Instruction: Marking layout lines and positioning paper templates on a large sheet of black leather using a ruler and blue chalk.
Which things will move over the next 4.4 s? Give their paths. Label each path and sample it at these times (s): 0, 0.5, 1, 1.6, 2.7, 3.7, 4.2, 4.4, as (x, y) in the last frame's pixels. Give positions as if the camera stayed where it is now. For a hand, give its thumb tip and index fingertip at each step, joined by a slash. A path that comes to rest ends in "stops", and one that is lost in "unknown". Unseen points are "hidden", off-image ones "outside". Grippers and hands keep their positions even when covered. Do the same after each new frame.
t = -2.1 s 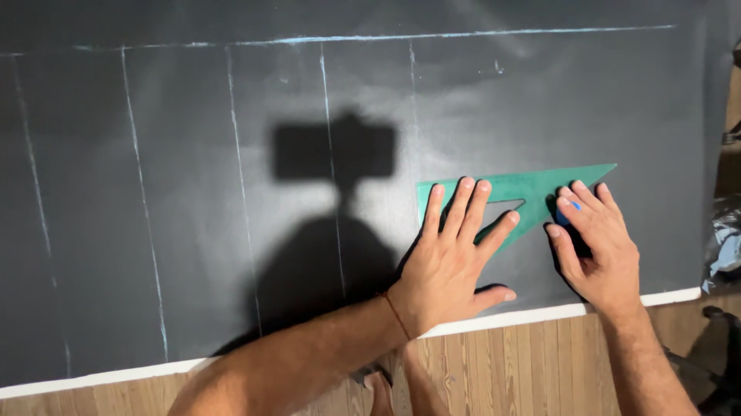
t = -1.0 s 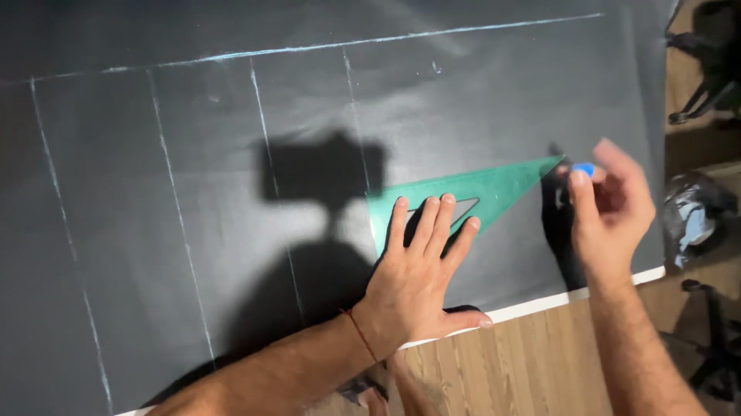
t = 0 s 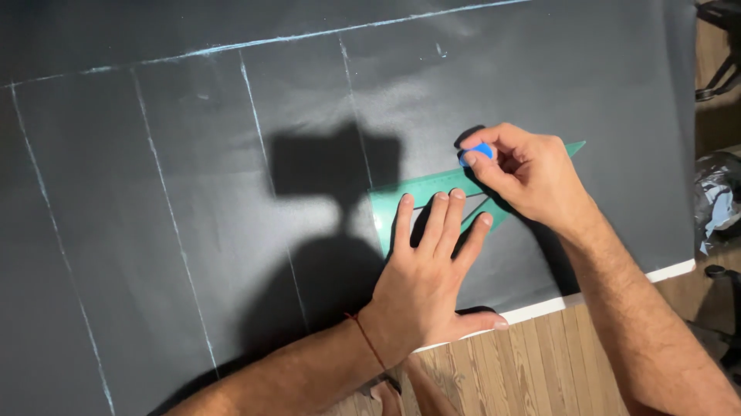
green triangular ruler: (452, 203) (454, 202) (460, 213) (460, 300) (468, 295) stops
blue tailor's chalk: (478, 154) (478, 146) (541, 141) (553, 227) (523, 235) (499, 247) (498, 242) (498, 240)
left hand: (510, 328)/(486, 217) (511, 326)/(486, 215) (531, 342)/(497, 228) (467, 333)/(500, 308) (471, 345)/(509, 311) stops
right hand: (470, 157)/(465, 150) (469, 153)/(466, 151) (545, 136)/(540, 131) (557, 220)/(554, 218) (522, 239)/(518, 226) (490, 251)/(484, 244) stops

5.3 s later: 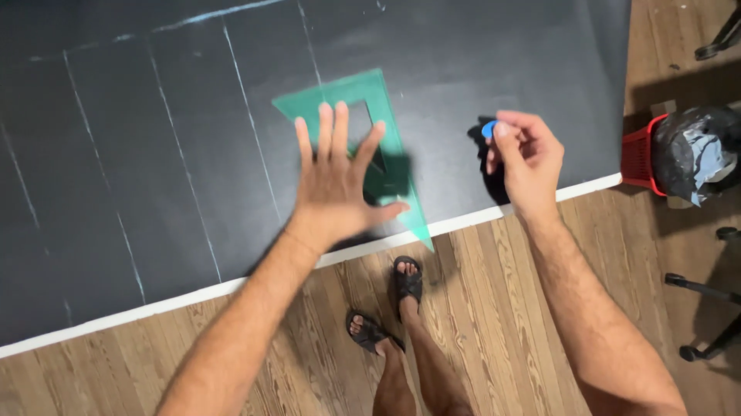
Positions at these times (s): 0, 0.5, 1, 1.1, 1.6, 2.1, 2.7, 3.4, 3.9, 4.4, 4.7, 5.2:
green triangular ruler: (362, 139) (370, 118) (367, 120) (367, 123) (367, 125) (367, 120) (350, 74) (349, 55) (348, 54) (347, 51) (346, 48) (345, 79)
blue tailor's chalk: (491, 129) (487, 117) (413, 74) (416, 76) (416, 82) (464, 248) (460, 76) outside outside outside (410, 67) (518, 263)
left hand: (402, 212)/(379, 121) (416, 193)/(388, 104) (415, 200)/(389, 109) (415, 201)/(388, 110) (417, 202)/(388, 110) (420, 200)/(388, 108) (393, 150)/(373, 56) (390, 133)/(369, 37) (391, 133)/(369, 37) (394, 133)/(370, 36) (395, 130)/(370, 33) (394, 138)/(355, 65)
right hand: (499, 128)/(499, 118) (489, 114)/(488, 102) (408, 71)/(408, 74) (408, 73)/(410, 74) (405, 80)/(409, 79) (459, 245)/(457, 242) (454, 79)/(459, 62) outside outside outside (398, 66)/(397, 72) (519, 266)/(511, 263)

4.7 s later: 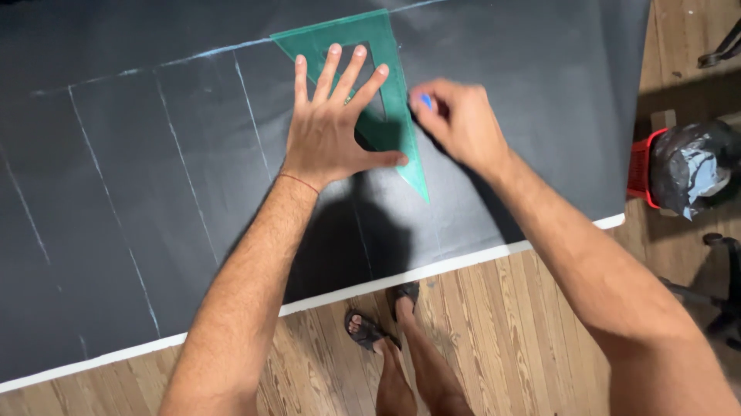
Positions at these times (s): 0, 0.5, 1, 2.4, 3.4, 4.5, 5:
green triangular ruler: (362, 83) (360, 114) (469, 160) (467, 67) (464, 61) (464, 56) (464, 53)
blue tailor's chalk: (425, 102) (524, 294) (561, 217) (557, 59) (561, 54) outside outside
left hand: (410, 166)/(386, 67) (408, 172)/(370, 99) (506, 183)/(471, 142) (502, 112)/(489, 54) (500, 111)/(490, 54) (500, 107)/(493, 48) (502, 103)/(492, 45)
right hand: (414, 101)/(412, 104) (525, 298)/(516, 292) (566, 215)/(549, 206) (558, 60)/(555, 61) (564, 55)/(561, 58) outside outside

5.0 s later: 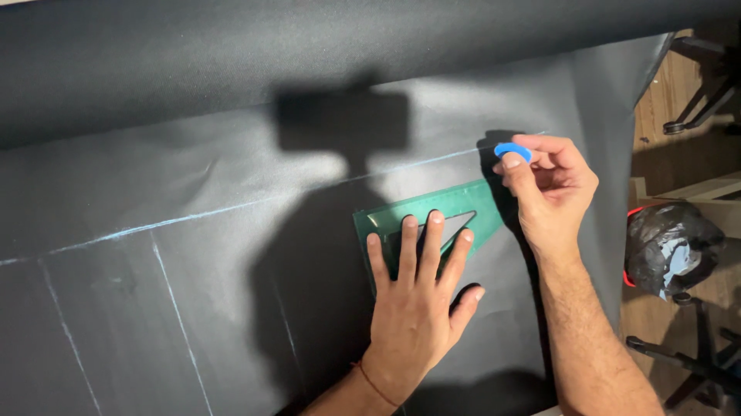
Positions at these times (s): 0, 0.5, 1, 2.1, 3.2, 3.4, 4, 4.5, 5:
green triangular ruler: (435, 229) (438, 233) (437, 232) (441, 240) (458, 318) stops
blue tailor's chalk: (513, 151) (465, 174) (463, 181) (482, 178) (510, 269) (509, 274) (487, 267) (499, 267) (484, 267)
left hand: (479, 290)/(468, 234) (481, 292)/(468, 238) (481, 291)/(468, 237) (486, 308)/(471, 250) (503, 386)/(490, 331) (502, 386)/(488, 333) stops
right hand: (509, 153)/(515, 145) (466, 174)/(463, 164) (454, 181)/(451, 173) (482, 174)/(480, 170) (508, 264)/(509, 259) (507, 266)/(508, 262) (493, 263)/(487, 252) (499, 263)/(495, 254) (478, 271)/(475, 260)

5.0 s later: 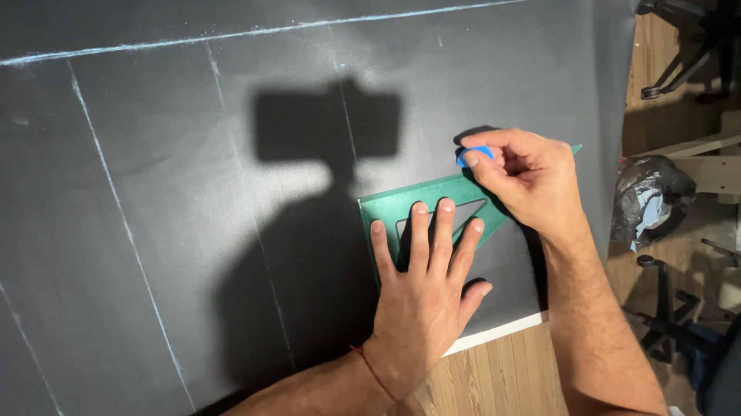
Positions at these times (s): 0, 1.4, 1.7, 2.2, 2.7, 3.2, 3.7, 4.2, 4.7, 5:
green triangular ruler: (445, 216) (454, 329) (454, 334) (459, 327) (462, 325) (464, 333) (419, 221) (412, 128) (407, 123) (402, 122)
blue tailor's chalk: (476, 155) (509, 271) (502, 267) (505, 275) (489, 273) (490, 271) (587, 242) (505, 58) (452, 14) (446, 18)
left hand: (488, 284)/(479, 220) (467, 365)/(493, 340) (469, 364)/(494, 344) (469, 369)/(496, 341) (471, 362)/(496, 339) (463, 370)/(499, 352) (460, 294)/(439, 221) (445, 201)/(437, 67) (439, 193)/(433, 59) (440, 195)/(434, 60)
right hand: (469, 160)/(466, 148) (516, 263)/(513, 260) (510, 261)/(511, 252) (503, 284)/(499, 260) (485, 284)/(477, 265) (487, 276)/(485, 260) (586, 247)/(590, 232) (504, 65)/(509, 58) (449, 11)/(449, 15) (448, 18)/(444, 18)

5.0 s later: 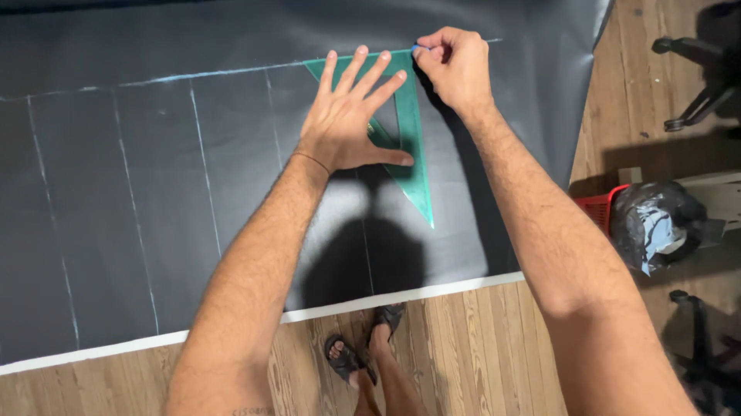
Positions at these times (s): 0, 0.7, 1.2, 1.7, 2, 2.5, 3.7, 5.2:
green triangular ruler: (383, 113) (384, 115) (386, 116) (391, 193) (392, 199) (396, 203) (392, 201) hidden
blue tailor's chalk: (419, 49) (419, 55) (480, 256) (457, 211) (436, 202) (439, 194) (434, 212) (471, 222)
left hand: (410, 165)/(405, 74) (413, 166)/(407, 74) (417, 170)/(408, 77) (420, 251)/(413, 161) (419, 253)/(416, 163) (425, 262)/(419, 165) (423, 258)/(416, 165) unknown
right hand: (420, 49)/(419, 48) (421, 57)/(423, 61) (477, 263)/(478, 262) (461, 215)/(463, 212) (441, 200)/(442, 201) (438, 196)/(438, 197) (435, 214)/(445, 230) (483, 274)/(484, 282)

